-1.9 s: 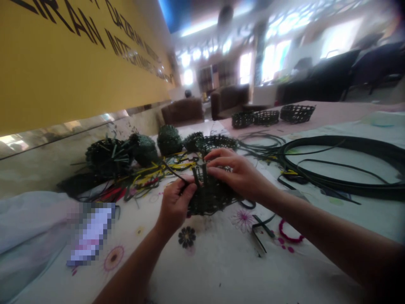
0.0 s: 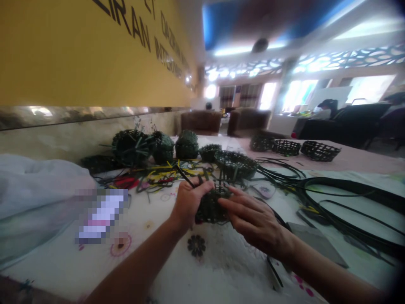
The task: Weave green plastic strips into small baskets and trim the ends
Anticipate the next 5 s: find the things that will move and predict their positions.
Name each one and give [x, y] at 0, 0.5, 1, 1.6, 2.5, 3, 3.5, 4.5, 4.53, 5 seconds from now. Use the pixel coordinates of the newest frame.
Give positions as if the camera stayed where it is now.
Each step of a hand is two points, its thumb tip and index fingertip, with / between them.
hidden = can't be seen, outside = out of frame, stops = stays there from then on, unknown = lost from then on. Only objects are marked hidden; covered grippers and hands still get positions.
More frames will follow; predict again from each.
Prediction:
small green woven basket in progress: [212, 204] [209, 202] [215, 194] [231, 198] [209, 180] [207, 175] [212, 179] [204, 176] stops
black-handled scissors: [285, 208] [285, 208] [285, 208] [285, 208] [285, 208] [285, 208] [292, 208] [278, 210] [277, 210] [290, 206]
left hand: [217, 182]/[213, 191] [213, 178]/[209, 187] [199, 175]/[196, 161] [216, 190]/[214, 199] [203, 180]/[200, 184] [192, 171]/[190, 179] [200, 178]/[196, 183] [190, 178]/[189, 180] [190, 178]/[188, 180] [194, 175]/[191, 178]
right hand: [231, 219]/[234, 228] [229, 219]/[227, 219] [238, 213]/[230, 212] [232, 231]/[226, 228] [243, 190]/[239, 188] [258, 206]/[259, 204] [262, 214]/[251, 200] [271, 220]/[262, 214] [271, 220]/[262, 214] [260, 209]/[262, 207]

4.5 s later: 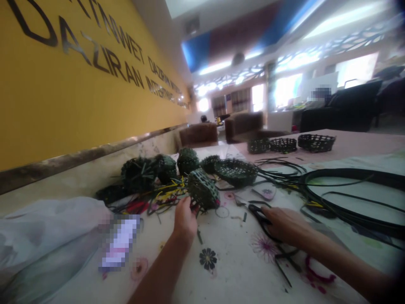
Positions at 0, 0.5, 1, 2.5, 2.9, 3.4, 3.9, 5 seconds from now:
small green woven basket in progress: [203, 190] [204, 190] [206, 194] [218, 198] [219, 197] [223, 196] [221, 197] [220, 198]
black-handled scissors: [257, 212] [262, 207] [226, 226] [241, 221] [243, 221] [265, 219] [253, 217] [253, 219]
left hand: [191, 194]/[190, 196] [193, 192]/[192, 194] [198, 193]/[199, 198] [209, 201]/[211, 205] stops
right hand: [274, 222]/[266, 218] [261, 213]/[264, 210] [231, 237]/[225, 217] [239, 234]/[233, 215] [238, 237]/[235, 217] [242, 239]/[237, 219] [240, 237]/[236, 212] [241, 236]/[238, 222]

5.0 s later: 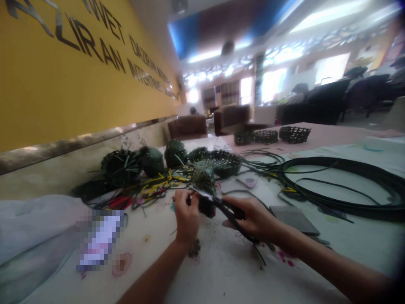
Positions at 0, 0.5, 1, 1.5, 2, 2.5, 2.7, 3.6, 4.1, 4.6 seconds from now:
small green woven basket in progress: [204, 188] [204, 188] [196, 184] [192, 184] [192, 185] [192, 185] [193, 185] [194, 186] [196, 184] [194, 182]
black-handled scissors: [225, 209] [223, 209] [206, 208] [199, 205] [200, 206] [200, 208] [200, 207] [202, 207] [241, 182] [234, 179]
left hand: [195, 192]/[198, 195] [195, 192]/[197, 195] [190, 190]/[192, 194] [188, 195]/[190, 192] [190, 196]/[191, 193] [189, 196]/[189, 195] [189, 197]/[189, 195] [191, 195]/[191, 194] [184, 189]/[184, 190] [183, 184]/[182, 185]
right hand: [222, 224]/[221, 211] [220, 223]/[219, 212] [209, 220]/[210, 201] [201, 212]/[204, 196] [203, 211]/[205, 196] [202, 211]/[206, 196] [204, 210]/[206, 196] [206, 213]/[207, 200] [244, 190]/[244, 184] [243, 187]/[237, 177]

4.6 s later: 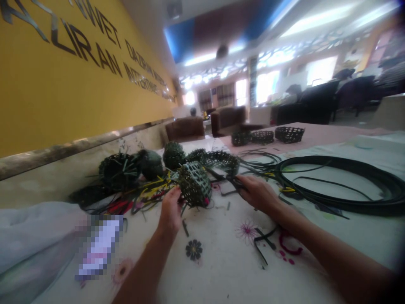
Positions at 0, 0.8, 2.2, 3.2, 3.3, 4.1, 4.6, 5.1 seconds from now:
small green woven basket in progress: [194, 184] [212, 194] [218, 201] [216, 200] [217, 200] [215, 200] [215, 204] [208, 200]
black-handled scissors: [233, 180] [252, 201] stops
left hand: [184, 187]/[182, 187] [206, 197]/[206, 204] [216, 213]/[213, 212] [212, 207]/[215, 210] [212, 206]/[214, 209] [208, 205]/[213, 204] [205, 201]/[209, 200] [202, 195]/[199, 198]
right hand: [242, 188]/[236, 178] [228, 191]/[227, 169] [222, 200]/[222, 178] [223, 200]/[220, 183] [224, 199]/[219, 184] [222, 189]/[214, 181] [215, 184]/[208, 178] [205, 178]/[201, 176]

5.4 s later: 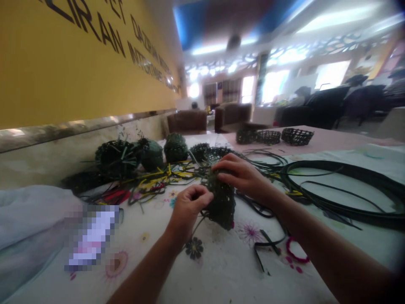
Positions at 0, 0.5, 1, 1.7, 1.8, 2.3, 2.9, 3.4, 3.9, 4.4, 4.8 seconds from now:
left hand: [212, 195]/[208, 199] [209, 194]/[205, 197] [209, 194]/[206, 201] [210, 196]/[203, 200] [208, 196]/[202, 199] [210, 198]/[204, 203] [216, 199]/[204, 198] [216, 200]/[211, 196] [216, 202]/[210, 199] [215, 200]/[209, 197] [217, 203]/[212, 196]

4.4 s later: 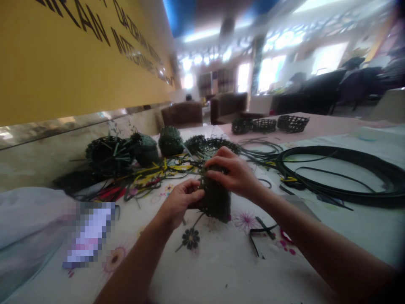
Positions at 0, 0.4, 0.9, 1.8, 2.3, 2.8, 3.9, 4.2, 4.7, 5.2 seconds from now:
small green woven basket in progress: [216, 194] [216, 193] [216, 192] [211, 183] [214, 181] [203, 177] [201, 182] [200, 183] stops
black-handled scissors: [248, 193] [248, 193] [248, 193] [248, 193] [246, 187] [250, 174] [244, 182] [239, 183] [236, 185] [234, 185]
left hand: [208, 191]/[203, 189] [211, 194]/[206, 187] [212, 196]/[204, 191] [208, 187]/[201, 188] [208, 185]/[205, 183] [193, 175]/[192, 172] [195, 178]/[190, 176] stops
right hand: [207, 172]/[205, 168] [208, 171]/[205, 168] [207, 173]/[205, 170] [233, 163]/[228, 158] [257, 191]/[243, 180] [259, 187]/[248, 171] [264, 185]/[245, 176] [258, 186]/[242, 176] [249, 191]/[236, 179] [244, 193]/[234, 179]

